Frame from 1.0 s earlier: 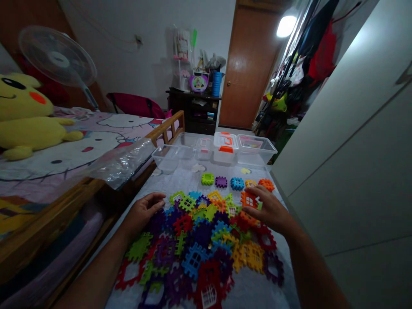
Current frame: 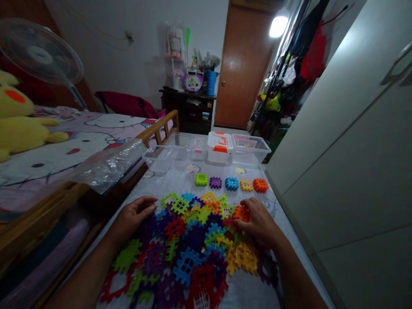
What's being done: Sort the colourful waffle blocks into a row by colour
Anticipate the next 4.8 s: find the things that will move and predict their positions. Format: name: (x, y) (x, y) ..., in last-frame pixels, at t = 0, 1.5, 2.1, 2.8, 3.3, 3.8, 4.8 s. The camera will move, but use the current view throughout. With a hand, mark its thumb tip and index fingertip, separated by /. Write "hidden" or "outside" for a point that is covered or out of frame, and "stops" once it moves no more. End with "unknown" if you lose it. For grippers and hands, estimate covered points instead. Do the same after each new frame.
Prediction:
orange window waffle block: (241, 214) (260, 184) (258, 184) (263, 184) stops
right hand: (237, 220)/(240, 208) (261, 191)/(257, 178) (261, 192)/(257, 184) (264, 197)/(260, 184) (244, 222)/(236, 212) (248, 215)/(242, 202) (247, 215)/(242, 199)

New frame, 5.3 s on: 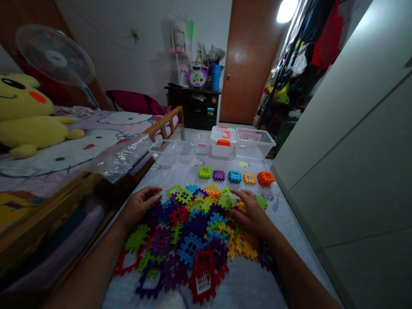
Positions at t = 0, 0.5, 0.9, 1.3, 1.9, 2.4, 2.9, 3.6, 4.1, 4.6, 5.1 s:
green window waffle block: (227, 201) (227, 201) (227, 201) (228, 203) (226, 202) (226, 203) (225, 202) (218, 209) (192, 170) stops
left hand: (163, 195)/(162, 192) (163, 196)/(162, 192) (163, 195)/(162, 192) (163, 196)/(163, 192) (163, 196)/(163, 192) (164, 195)/(164, 192) (183, 206)/(186, 194) (213, 219)/(218, 200) (188, 178)/(191, 167) (187, 180)/(191, 171) (187, 179)/(191, 166)
right hand: (235, 209)/(231, 194) (232, 224)/(230, 216) (237, 203)/(236, 206) (232, 214)/(232, 202) (236, 208)/(233, 206) (228, 211)/(225, 204) (228, 212)/(226, 196) (224, 218)/(223, 196) (252, 195)/(254, 182) (262, 193)/(262, 184) (257, 202)/(255, 200)

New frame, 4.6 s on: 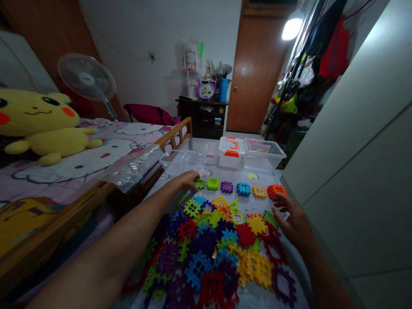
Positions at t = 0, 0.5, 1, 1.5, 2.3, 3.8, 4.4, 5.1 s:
solid yellow waffle block: (256, 224) (256, 224) (255, 224) (260, 222) (258, 219) (258, 219) (257, 220) (258, 188)
left hand: (194, 191)/(199, 181) (194, 190)/(198, 177) (175, 206)/(175, 197) (170, 201)/(168, 197) stops
right hand: (274, 209)/(273, 198) (268, 219)/(266, 216) (258, 232)/(250, 215) (258, 225)/(256, 212) (247, 241)/(250, 244) (257, 226)/(255, 211) (256, 227)/(255, 214) (258, 196)/(256, 183)

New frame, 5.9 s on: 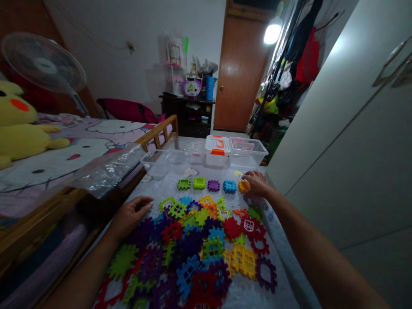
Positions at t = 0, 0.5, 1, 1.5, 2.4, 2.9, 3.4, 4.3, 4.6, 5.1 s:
solid green waffle block: (255, 213) (255, 213) (253, 211) (249, 210) (258, 207) (232, 212) (203, 206) (185, 182) stops
left hand: (155, 205)/(153, 202) (155, 205)/(153, 202) (155, 205)/(154, 202) (154, 205)/(153, 202) (155, 203)/(154, 201) (210, 238)/(216, 210) (203, 213)/(206, 195) (184, 191)/(188, 173) (174, 199)/(179, 190) (116, 252)/(127, 235)
right hand: (245, 192)/(242, 180) (261, 214)/(256, 212) (256, 210)/(254, 205) (252, 208)/(251, 203) (260, 200)/(262, 202) (235, 210)/(238, 206) (240, 205)/(240, 199) (250, 201)/(249, 199) (248, 203)/(246, 202) (245, 207)/(243, 206)

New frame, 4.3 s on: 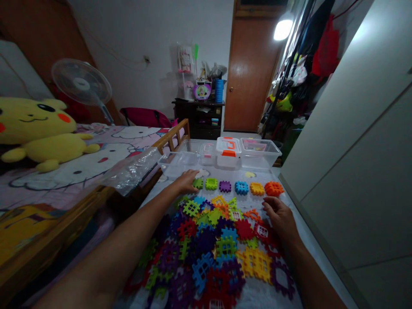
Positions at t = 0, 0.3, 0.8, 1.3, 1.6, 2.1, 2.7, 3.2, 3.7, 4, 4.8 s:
solid green waffle block: (144, 252) (144, 252) (144, 252) (150, 240) (166, 239) (166, 239) (166, 239) (166, 242) (168, 238) (175, 208) (198, 183)
green window waffle block: (191, 208) (191, 208) (191, 208) (191, 208) (191, 208) (193, 208) (187, 199) (169, 237) (171, 235) (176, 205) (198, 181)
left hand: (197, 191)/(200, 174) (187, 198)/(192, 190) (139, 244)/(148, 230) (149, 250)/(155, 228) (160, 224)/(160, 231) (186, 214)/(197, 204) (186, 211)/(190, 196) (166, 252)/(172, 230) (162, 251)/(170, 232) (174, 217)/(178, 199) (196, 189)/(199, 179)
right hand: (263, 203)/(262, 201) (260, 205)/(258, 203) (257, 209)/(255, 207) stops

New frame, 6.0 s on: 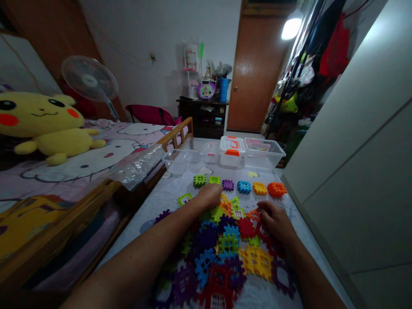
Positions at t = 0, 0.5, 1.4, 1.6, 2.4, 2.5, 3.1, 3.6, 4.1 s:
pile of colourful waffle blocks: (214, 248) (214, 248) (213, 251) (212, 249) (209, 249) (209, 249) (211, 247) (211, 241) (211, 238)
left hand: (220, 198)/(219, 197) (222, 197)/(226, 196) (220, 215)/(226, 217) (196, 206)/(198, 204) (176, 200)/(176, 198) (176, 200)/(175, 198) (190, 225)/(189, 206) outside/(226, 248) (207, 252)/(218, 230)
right hand: (261, 211)/(256, 207) (253, 215)/(246, 209) (253, 217)/(248, 215) (244, 221)/(237, 207) (259, 216)/(249, 214) (260, 218)/(250, 214) (237, 256)/(233, 226) (224, 265)/(223, 228) (227, 240)/(226, 226)

